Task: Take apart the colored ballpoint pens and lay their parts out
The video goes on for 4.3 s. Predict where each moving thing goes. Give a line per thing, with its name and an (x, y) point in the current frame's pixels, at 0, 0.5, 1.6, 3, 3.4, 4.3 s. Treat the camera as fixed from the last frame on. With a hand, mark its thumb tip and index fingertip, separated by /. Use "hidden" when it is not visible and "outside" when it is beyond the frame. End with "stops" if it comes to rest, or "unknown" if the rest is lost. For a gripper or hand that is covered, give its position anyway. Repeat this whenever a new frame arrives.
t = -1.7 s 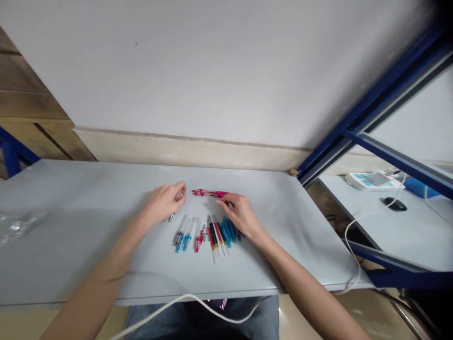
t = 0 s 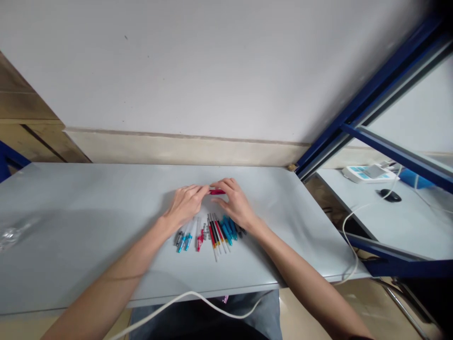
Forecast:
clear pen barrel with pink clip: (209, 193) (208, 196) hidden hidden (210, 194) (198, 190)
pink pen grip section: (218, 193) (216, 196) (218, 215) (242, 219) stops
black ink refill: hidden hidden (207, 182) (214, 182) (223, 188) (216, 232)
left hand: (203, 193)/(207, 196) (203, 196)/(205, 199) (189, 189)/(195, 192) (199, 189)/(200, 194) (210, 197)/(214, 194) (200, 190)/(200, 190)
right hand: (212, 195)/(209, 191) (212, 199)/(209, 198) (204, 220)/(205, 221) (230, 192)/(228, 195) (235, 179)/(231, 184) (215, 215)/(224, 224)

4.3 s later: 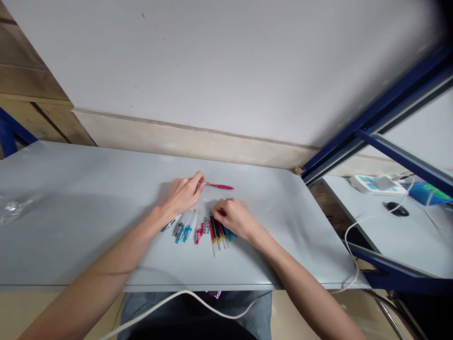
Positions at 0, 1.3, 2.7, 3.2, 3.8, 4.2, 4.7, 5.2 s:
clear pen barrel with pink clip: (202, 182) (169, 226) stops
clear pen barrel with pink clip: (210, 184) (218, 188) (210, 191) (204, 185) (197, 177) (197, 178) hidden hidden
pink pen grip section: (225, 187) (221, 190) (219, 194) (222, 192) (234, 186) (218, 215) (222, 222) (248, 192)
red ink refill: hidden hidden (213, 193) (215, 190) (206, 176) stops
left hand: (203, 183)/(203, 184) (200, 187)/(204, 194) (208, 190)/(203, 199) (210, 191)/(208, 194) (197, 178)/(195, 184) stops
right hand: (216, 210)/(224, 220) (222, 188)/(221, 195) (221, 192)/(215, 196) (218, 190)/(215, 194) (233, 184)/(234, 197) (204, 220)/(204, 220) (208, 231)/(208, 237) (250, 192)/(246, 193)

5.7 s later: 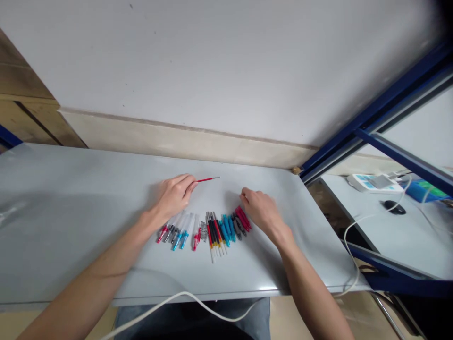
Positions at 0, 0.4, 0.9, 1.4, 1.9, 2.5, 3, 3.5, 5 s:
clear pen barrel with pink clip: hidden hidden hidden (201, 183) (192, 185) (154, 221) (159, 223) stops
red ink refill: (205, 179) (216, 188) (219, 218) (218, 229) stops
left hand: (196, 182)/(194, 188) (209, 192)/(210, 194) (200, 187)/(205, 183) (199, 186)/(203, 184) (193, 183)/(195, 180) (167, 199)/(165, 201) (172, 181)/(168, 184) (172, 199)/(169, 199) (168, 211)/(154, 209)
right hand: (245, 195)/(243, 202) (230, 183)/(224, 184) (214, 203)/(222, 212) (211, 215)/(221, 220) (214, 218)/(222, 220) (222, 206)/(220, 209) (242, 192)/(246, 194) (247, 200)/(255, 197) (217, 212)/(220, 214)

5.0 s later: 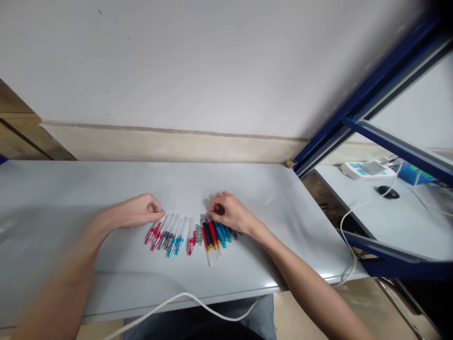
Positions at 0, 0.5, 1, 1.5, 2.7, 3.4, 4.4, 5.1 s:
clear pen barrel with pink clip: (153, 230) (166, 197) (177, 198) (190, 199) (189, 195) (180, 194) (157, 206) (146, 213)
black ink refill: (208, 233) (208, 233) (213, 220) (222, 198) (196, 194) (187, 192) (200, 204) hidden
left hand: (162, 217)/(148, 217) (168, 195)/(165, 199) (179, 190)/(178, 195) (194, 202)/(195, 200) (190, 197)/(191, 202) (184, 194)/(184, 202) (202, 210)/(200, 207) (194, 204)/(198, 203)
right hand: (213, 213)/(215, 215) (212, 205)/(218, 211) (218, 204)/(220, 210) (223, 181)/(223, 192) (203, 203)/(203, 202) (204, 231)/(202, 239) (202, 203)/(204, 204) (244, 211)/(247, 213)

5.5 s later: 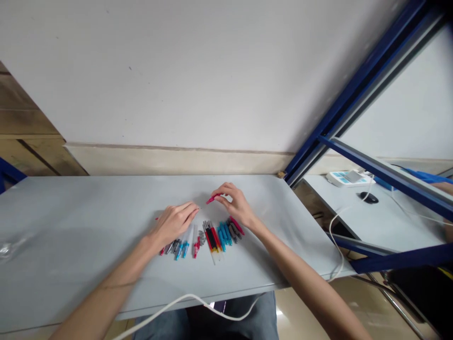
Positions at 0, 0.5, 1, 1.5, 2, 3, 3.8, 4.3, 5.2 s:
clear pen barrel with pink clip: (162, 251) (162, 251) (162, 251) (162, 251) (162, 251) (162, 251) (170, 229) (186, 200) (199, 209)
clear pen barrel with pink clip: (159, 218) (158, 216) (169, 216) (181, 209) (203, 211) (203, 209) (201, 199) stops
pink pen grip section: (214, 198) (207, 203) (208, 211) (210, 211) (212, 211) (211, 208) (221, 200) stops
red ink refill: (216, 237) (216, 237) (216, 237) (216, 237) (216, 237) (216, 237) (216, 237) (213, 237) (215, 198)
left hand: (197, 211)/(200, 213) (196, 210)/(199, 211) (203, 217)/(211, 197) (207, 222)/(220, 200) (199, 209)/(201, 209) (200, 211)/(200, 211) (171, 232)/(174, 227) (183, 203)/(193, 194) (202, 211)/(208, 206)
right hand: (217, 195)/(213, 198) (210, 203)/(207, 202) (206, 212)/(200, 214) (208, 207)/(206, 218) (212, 201)/(215, 217) (212, 203)/(214, 210) (215, 224)/(217, 227) (212, 216)/(212, 221) (225, 189)/(226, 194)

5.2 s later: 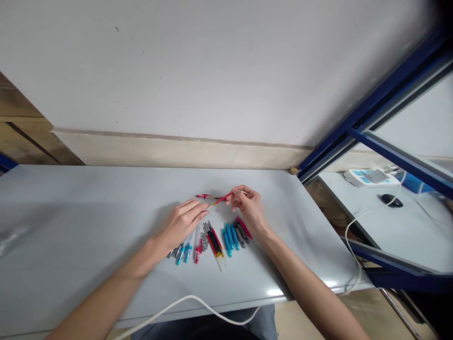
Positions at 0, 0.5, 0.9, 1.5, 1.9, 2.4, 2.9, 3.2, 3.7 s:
clear pen barrel with pink clip: (203, 210) (170, 214) (191, 205) (167, 217) (164, 216) (167, 216) (161, 223) (163, 226) (160, 219)
pink pen grip section: (243, 228) (243, 228) (243, 228) (243, 228) (243, 228) (243, 228) (243, 228) (241, 221) (219, 202)
red ink refill: (221, 199) (210, 207) (200, 202) (206, 206) (204, 205) hidden hidden hidden hidden
left hand: (206, 212)/(213, 207) (203, 211)/(208, 212) (194, 204)/(198, 208) (198, 209)/(203, 213) (200, 209)/(206, 211) (208, 215)/(208, 214) (209, 217)/(211, 216) (208, 216)/(208, 221) (203, 210)/(202, 216)
right hand: (232, 189)/(233, 194) (211, 207)/(213, 217) (206, 240)/(205, 244) (204, 244)/(204, 251) (219, 204)/(216, 205) (211, 213)/(213, 213) (237, 210)/(237, 214) (241, 218)/(244, 223) (223, 197)/(220, 199)

